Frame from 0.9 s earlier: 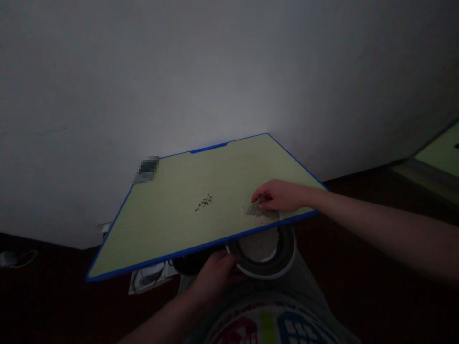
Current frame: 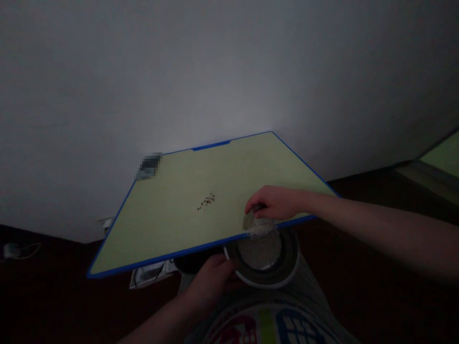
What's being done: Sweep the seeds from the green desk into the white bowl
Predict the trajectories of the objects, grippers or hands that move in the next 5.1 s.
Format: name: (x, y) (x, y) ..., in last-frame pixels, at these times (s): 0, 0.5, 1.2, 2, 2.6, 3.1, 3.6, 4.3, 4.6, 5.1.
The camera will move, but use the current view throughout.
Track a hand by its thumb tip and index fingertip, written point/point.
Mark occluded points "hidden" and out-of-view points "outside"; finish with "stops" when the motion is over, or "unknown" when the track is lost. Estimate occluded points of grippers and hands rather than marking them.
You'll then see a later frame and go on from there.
clear plastic protractor: (258, 222) (286, 198) (255, 224) (282, 215) (276, 206) (230, 183) (237, 195) (224, 187) (221, 188) (220, 187)
white-rimmed bowl with rice: (262, 256) (262, 257) (259, 261) (273, 245) (267, 247) (267, 247) (269, 246) (264, 262) (250, 262) (240, 263)
left hand: (241, 262)/(249, 265) (242, 262)/(249, 264) (240, 265)/(248, 265) (254, 244)/(256, 242) (207, 274)/(207, 291) unknown
right hand: (257, 216)/(247, 214) (281, 197)/(274, 193) (255, 222)/(245, 221) (278, 213)/(268, 211) (273, 203)/(265, 201) (229, 180)/(223, 180) (235, 191)/(228, 194) (224, 185)/(218, 185) (221, 185)/(215, 186) (221, 184)/(214, 184)

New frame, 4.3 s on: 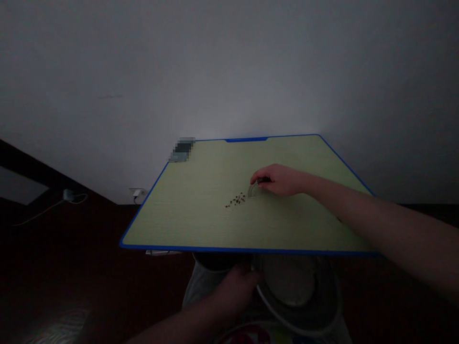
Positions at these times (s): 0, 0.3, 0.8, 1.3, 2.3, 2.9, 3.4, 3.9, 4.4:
white-rimmed bowl with rice: (296, 290) (281, 286) (271, 284) (268, 284) stops
left hand: (265, 276)/(271, 265) (256, 277)/(265, 270) (247, 274)/(256, 270) (243, 273)/(252, 266) stops
right hand: (260, 187)/(251, 185) (256, 187)/(248, 185) (256, 185)/(247, 183) (259, 188)/(250, 187) (260, 191)/(252, 189) (263, 190)/(255, 187) (259, 188)/(253, 186) (260, 189)/(253, 187) (253, 194)/(245, 191)

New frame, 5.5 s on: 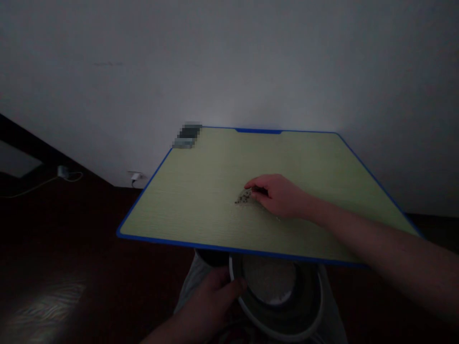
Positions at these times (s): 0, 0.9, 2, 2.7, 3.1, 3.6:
clear plastic protractor: (257, 199) (242, 205) (234, 205) (262, 238) (246, 232) (279, 235)
white-rimmed bowl with rice: (276, 292) (275, 295) (252, 289) (255, 290) (259, 291) (265, 291)
left hand: (252, 280)/(264, 272) (247, 280)/(257, 271) (224, 280)/(235, 274) (228, 280)/(238, 273) (230, 281)/(241, 275) (236, 279)/(247, 273)
right hand: (254, 193)/(244, 190) (243, 201)/(232, 202) (236, 202)/(228, 198) (266, 232)/(252, 231) (249, 228)/(237, 226) (281, 229)/(269, 224)

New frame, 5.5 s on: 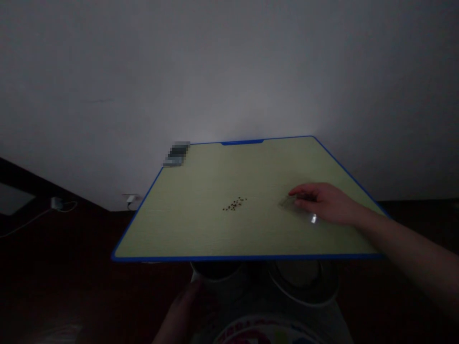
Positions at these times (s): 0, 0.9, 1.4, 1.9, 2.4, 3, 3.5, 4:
clear plastic protractor: (298, 206) (261, 204) (257, 214) (281, 225) (235, 249) (251, 210) (247, 216) (252, 211)
white bowl with dark interior: (217, 269) (231, 281) (240, 285) (237, 285) stops
left hand: (204, 276)/(208, 287) (209, 281)/(214, 282) (221, 285)/(227, 283) unknown
right hand: (295, 203)/(288, 198) (262, 199)/(254, 199) (257, 209)/(249, 205) (281, 220)/(278, 214) (240, 244)/(229, 242) (252, 206)/(248, 200) (247, 210)/(243, 203) (252, 204)/(249, 199)

